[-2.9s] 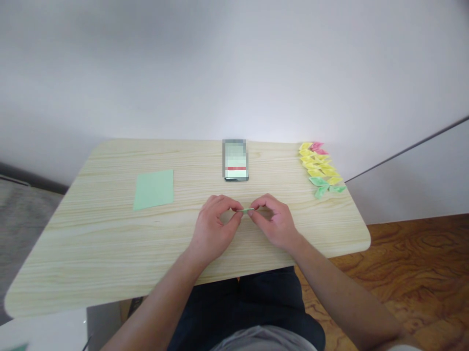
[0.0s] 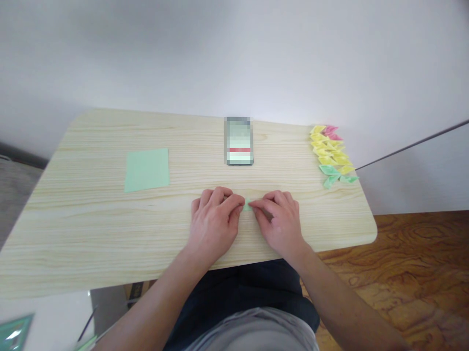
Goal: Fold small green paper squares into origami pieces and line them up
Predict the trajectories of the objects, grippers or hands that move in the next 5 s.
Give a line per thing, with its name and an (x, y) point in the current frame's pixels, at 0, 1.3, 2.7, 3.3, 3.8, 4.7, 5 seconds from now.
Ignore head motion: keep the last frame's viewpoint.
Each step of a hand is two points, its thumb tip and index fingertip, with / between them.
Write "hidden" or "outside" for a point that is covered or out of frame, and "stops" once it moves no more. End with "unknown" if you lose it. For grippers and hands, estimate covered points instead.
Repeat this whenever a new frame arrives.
folded green origami piece: (247, 206) (247, 207) (242, 197) (241, 151) (242, 154) stops
left hand: (239, 207)/(243, 206) (241, 212)/(245, 206) (236, 204)/(240, 198) (243, 156)/(246, 159) (239, 160)/(245, 158) (241, 161)/(244, 150) (244, 164)/(244, 146)
right hand: (257, 208)/(251, 206) (252, 211)/(249, 206) (251, 198)/(246, 197) (250, 150)/(247, 151) (254, 160)/(248, 152) (248, 162)/(244, 158) (250, 162)/(250, 158)

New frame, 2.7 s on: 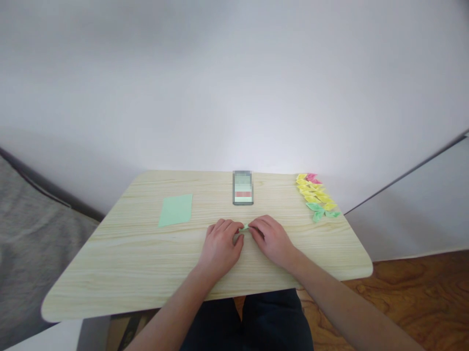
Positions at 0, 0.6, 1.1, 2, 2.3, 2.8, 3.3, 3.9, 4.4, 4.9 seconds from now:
folded green origami piece: (245, 229) (245, 194) (245, 196) (246, 195) (247, 197) (249, 204) (247, 202) (247, 204) (247, 204) (247, 200)
left hand: (241, 235)/(244, 231) (245, 197)/(248, 200) (243, 200)/(247, 199) (244, 201)/(246, 193) (246, 202)/(246, 191) (246, 208)/(252, 203) (246, 204)/(248, 204) (246, 204)/(249, 206) (247, 202)/(249, 204) (245, 198)/(247, 199)
right hand: (252, 230)/(248, 229) (250, 193)/(248, 194) (253, 199)/(248, 194) (248, 201)/(246, 198) (250, 201)/(250, 198) (251, 201)/(252, 199) (250, 205)/(248, 202) (250, 204)/(251, 204) stops

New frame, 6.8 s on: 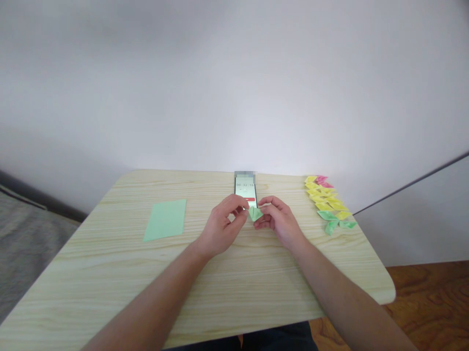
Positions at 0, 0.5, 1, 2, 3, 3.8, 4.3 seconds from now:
left hand: (246, 212)/(250, 211) (245, 209)/(245, 210) (247, 209)/(246, 210) (243, 217)/(247, 217) (245, 220)/(242, 218) (246, 219)/(242, 217) (246, 218)/(241, 213)
right hand: (261, 210)/(260, 205) (253, 223)/(250, 218) (252, 223)/(250, 220) (252, 221)/(250, 216) (250, 221)/(253, 221) (249, 221)/(252, 211) (250, 222)/(251, 220)

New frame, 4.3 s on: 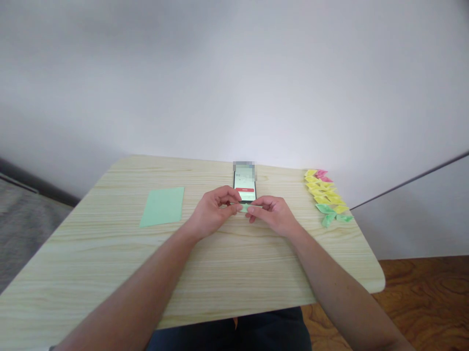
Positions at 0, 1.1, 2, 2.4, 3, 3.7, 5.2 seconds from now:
left hand: (244, 207)/(240, 202) (244, 209)/(238, 214) (243, 205)/(240, 210) (241, 202)/(239, 205) (244, 207)/(241, 212) stops
right hand: (248, 211)/(249, 209) (252, 210)/(251, 217) (254, 207)/(253, 216) (256, 205)/(254, 212) (253, 208)/(251, 210) (249, 212)/(249, 209) (251, 212)/(251, 212)

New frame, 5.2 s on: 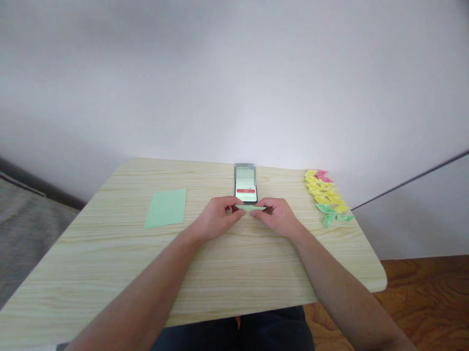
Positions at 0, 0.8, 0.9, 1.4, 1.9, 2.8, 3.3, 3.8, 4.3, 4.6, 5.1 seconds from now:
folded green origami piece: (249, 208) (249, 212) (249, 212) (248, 213) (248, 216) (250, 217) (325, 223) (303, 174) (297, 171) stops
left hand: (245, 212)/(245, 210) (238, 214)/(241, 215) (239, 215)/(243, 215) (240, 216)/(246, 215) (242, 218)/(247, 216) (243, 219)/(250, 218) (245, 218)/(250, 213) (245, 215)/(245, 216) (244, 214)/(244, 215) (245, 214)/(245, 215) (186, 200)/(187, 188)
right hand: (253, 213)/(252, 213) (261, 217)/(255, 213) (261, 217)/(256, 214) (257, 213)/(254, 212) (256, 216)/(252, 215) (257, 217)/(255, 217) (326, 224)/(326, 224) (305, 173)/(303, 172) (301, 171)/(298, 169) (305, 166)/(302, 164) (232, 219)/(227, 217)

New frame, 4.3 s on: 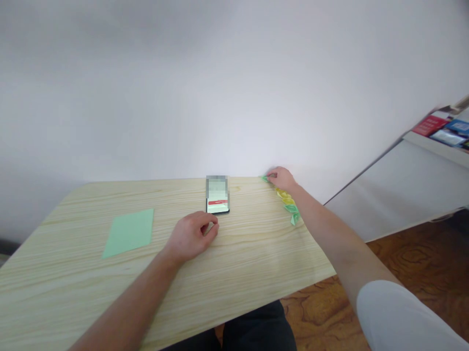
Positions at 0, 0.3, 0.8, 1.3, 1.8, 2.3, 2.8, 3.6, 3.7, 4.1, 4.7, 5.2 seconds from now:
left hand: (216, 226)/(217, 227) (216, 226)/(218, 226) (153, 221)/(154, 209) (145, 243)/(145, 233) (142, 239)/(146, 234) (131, 230)/(132, 217) (123, 230)/(125, 220) (133, 253)/(137, 240) (132, 251)/(137, 241) (132, 242)/(136, 238) (137, 250)/(136, 238) (134, 242)/(136, 240)
right hand: (270, 178)/(268, 177) (272, 173)/(269, 172) (202, 232)/(197, 231) (159, 242)/(156, 237) (156, 237)/(155, 235) (151, 240)/(156, 231) (151, 240)/(152, 233) (151, 237)/(151, 237) (154, 242)/(151, 237) (158, 239)/(148, 234) (152, 240)/(150, 234) (154, 237)/(147, 233)

